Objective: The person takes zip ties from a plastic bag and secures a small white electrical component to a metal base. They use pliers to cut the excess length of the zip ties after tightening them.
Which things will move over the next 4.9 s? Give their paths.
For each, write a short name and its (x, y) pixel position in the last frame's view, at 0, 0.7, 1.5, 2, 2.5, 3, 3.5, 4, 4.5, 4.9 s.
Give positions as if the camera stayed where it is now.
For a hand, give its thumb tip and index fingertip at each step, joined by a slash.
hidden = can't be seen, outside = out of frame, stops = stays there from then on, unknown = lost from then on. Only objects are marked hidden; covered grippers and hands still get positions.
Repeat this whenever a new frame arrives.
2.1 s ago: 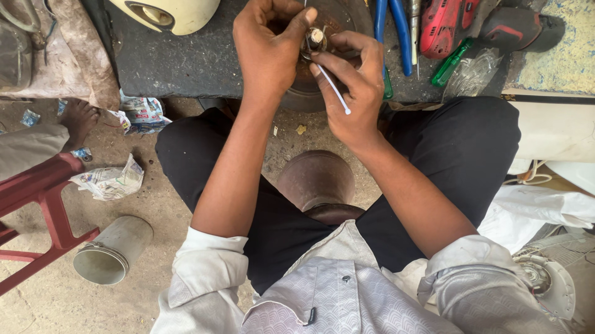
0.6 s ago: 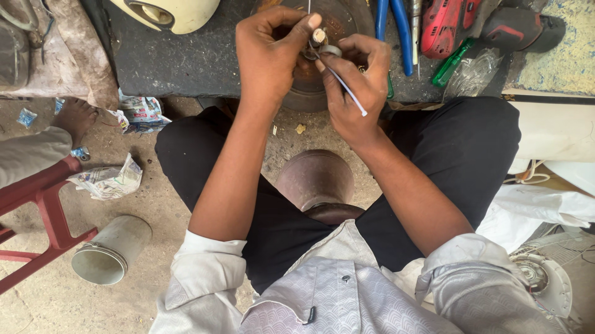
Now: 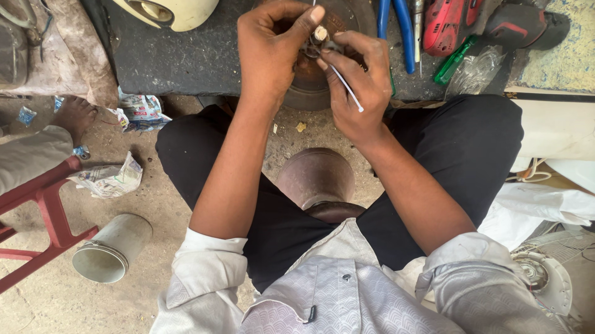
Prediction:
white zip tie: (335, 71) (330, 72) (334, 60) (332, 57) (339, 45) (340, 44) (329, 65) (309, 85) (322, 74) (327, 75)
left hand: (317, 13)/(318, 17) (313, 25)/(316, 16) (324, 12)/(321, 21) (318, 18)/(316, 21) (321, 14)/(320, 17) (324, 13)/(322, 20) (317, 10)/(318, 14) (319, 13)/(318, 16) stops
right hand: (319, 61)/(323, 55) (322, 63)/(324, 58) (334, 64)/(335, 58) (339, 60)/(340, 52) (361, 38)/(366, 33) (360, 36)/(365, 29) (351, 63)/(356, 60) (325, 84)/(326, 79) (344, 67)/(340, 45) (351, 53)/(349, 47)

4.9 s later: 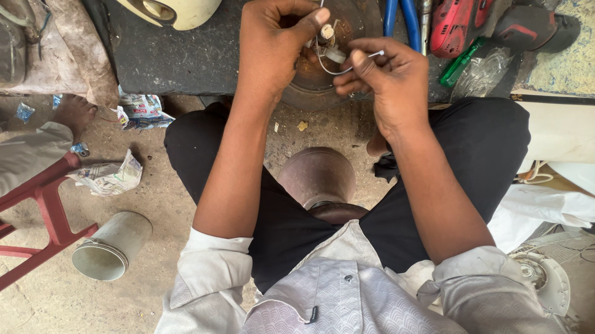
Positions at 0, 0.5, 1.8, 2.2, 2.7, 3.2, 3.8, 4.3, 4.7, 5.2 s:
white zip tie: (330, 72) (314, 77) (325, 74) (333, 68) (343, 46) (343, 47) (342, 38) (342, 37) (343, 39) (345, 42)
left hand: (325, 10)/(324, 17) (324, 10)/(324, 16) (326, 10)/(325, 16) (326, 13)/(324, 16) (324, 15)/(323, 16) (331, 8)/(326, 3) (330, 10)/(327, 5) (327, 12)/(329, 6) (326, 12)/(324, 14) (326, 11)/(322, 10)
right hand: (355, 50)/(353, 44) (323, 89)/(326, 85) (348, 63)/(344, 52) (364, 50)/(360, 47) (373, 22)/(375, 13) (376, 5)/outside outside stops

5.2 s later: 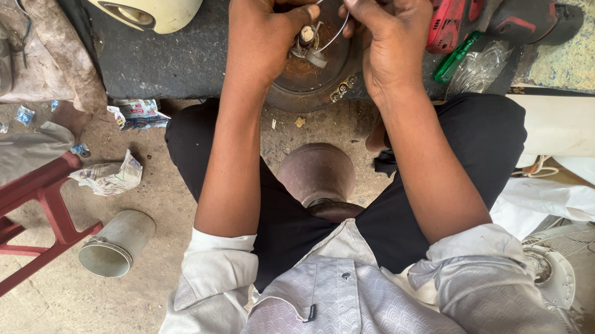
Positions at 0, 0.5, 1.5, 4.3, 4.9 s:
left hand: (313, 7)/(309, 6) (314, 8)/(309, 5) (315, 0)/(308, 1) (296, 58)/(314, 26) (291, 47)/(316, 27)
right hand: outside (335, 5)/(340, 4) (328, 2)/outside unknown

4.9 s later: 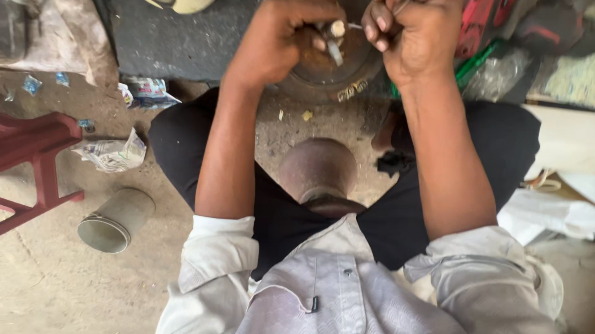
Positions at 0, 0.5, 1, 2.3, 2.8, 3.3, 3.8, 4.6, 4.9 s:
white zip tie: (355, 26) (345, 13) outside (353, 3) (353, 3) (353, 3) (342, 49) (341, 76) (341, 76)
round rusty metal base: (330, 46) (326, 44) (328, 40) (331, 45) (330, 44) (327, 47) (325, 42) (322, 29) (327, 35)
left hand: (311, 37)/(340, 18) (322, 45)/(326, 2) (323, 54)/outside (330, 80)/outside (299, 59)/(303, 9) (305, 55)/(315, 11) (324, 44)/(331, 10) (321, 32)/(318, 5) (361, 63)/outside

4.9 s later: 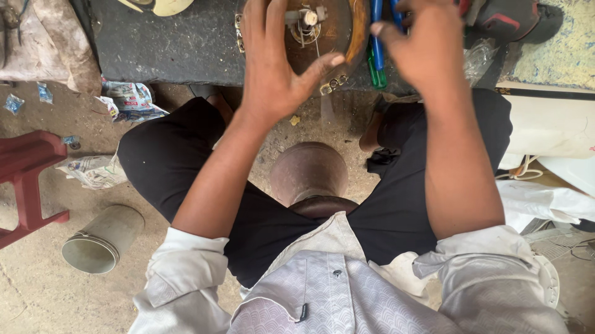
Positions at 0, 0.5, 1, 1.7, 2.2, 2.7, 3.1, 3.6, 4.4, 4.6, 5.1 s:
white zip tie: (322, 74) (322, 74) (322, 74) (278, 77) (252, 78) (261, 52) (268, 30) (271, 35) (269, 32) stops
blue-handled pliers: (386, 17) (381, 15) (374, 16) (369, 26) (333, 60) (285, 87) (268, 68) (275, 55) (291, 47) (292, 46) (303, 57)
left hand: (340, 59)/outside (335, 48)/outside (298, 48)/(262, 39) (305, 33)/(291, 28) (282, 13)/outside (276, 25)/(277, 19) (275, 32)/(272, 33) (272, 37)/(275, 35) (260, 32)/(262, 28) (259, 30)/(251, 13) (265, 33)/(268, 6)
right hand: (382, 25)/(396, 12) (372, 22)/(386, 10) (371, 11)/(385, 1) (384, 34)/(390, 29) (378, 119)/(376, 96) (329, 140)/(311, 113) (305, 119)/(294, 93) (288, 101)/(306, 96) (299, 116)/(306, 93) (301, 116)/(307, 93) (314, 129)/(313, 97)

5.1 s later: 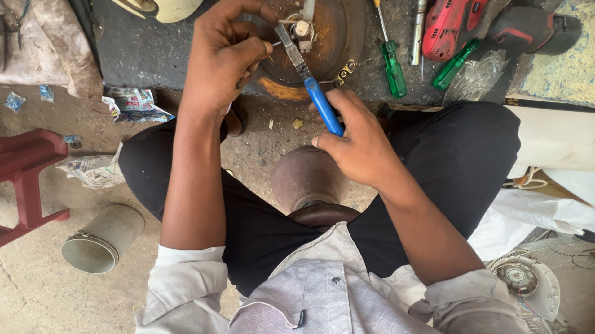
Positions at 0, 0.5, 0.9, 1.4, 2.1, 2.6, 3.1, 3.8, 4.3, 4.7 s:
white zip tie: (276, 44) (278, 43) (279, 44) (276, 43) (283, 44) (286, 40) (257, 30) (211, 12) stops
round rusty metal base: (305, 43) (305, 43) (305, 43) (305, 43) (305, 43) (305, 43) (305, 43) (303, 30) (300, 29) (307, 21)
blue-handled pliers: (308, 78) (298, 71) (294, 74) (292, 66) (292, 70) (297, 68) (298, 121) (397, 38) (396, 31) (400, 24)
left hand: (269, 44)/(273, 17) (273, 47)/(286, 2) (269, 48)/(287, 9) (267, 48)/outside (272, 47)/(291, 29) (274, 45)/(296, 10) (217, 5)/outside (292, 37)/(270, 4) (300, 22)/(298, 0) (301, 26)/outside
right hand: (317, 141)/(316, 109) (294, 134)/(298, 108) (271, 129)/(281, 103) (274, 110)/(283, 107) (263, 110)/(278, 103) (275, 98)/(278, 106) (294, 162)/(297, 150) (388, 92)/(404, 54) (372, 83)/(389, 46) (371, 79)/(390, 47)

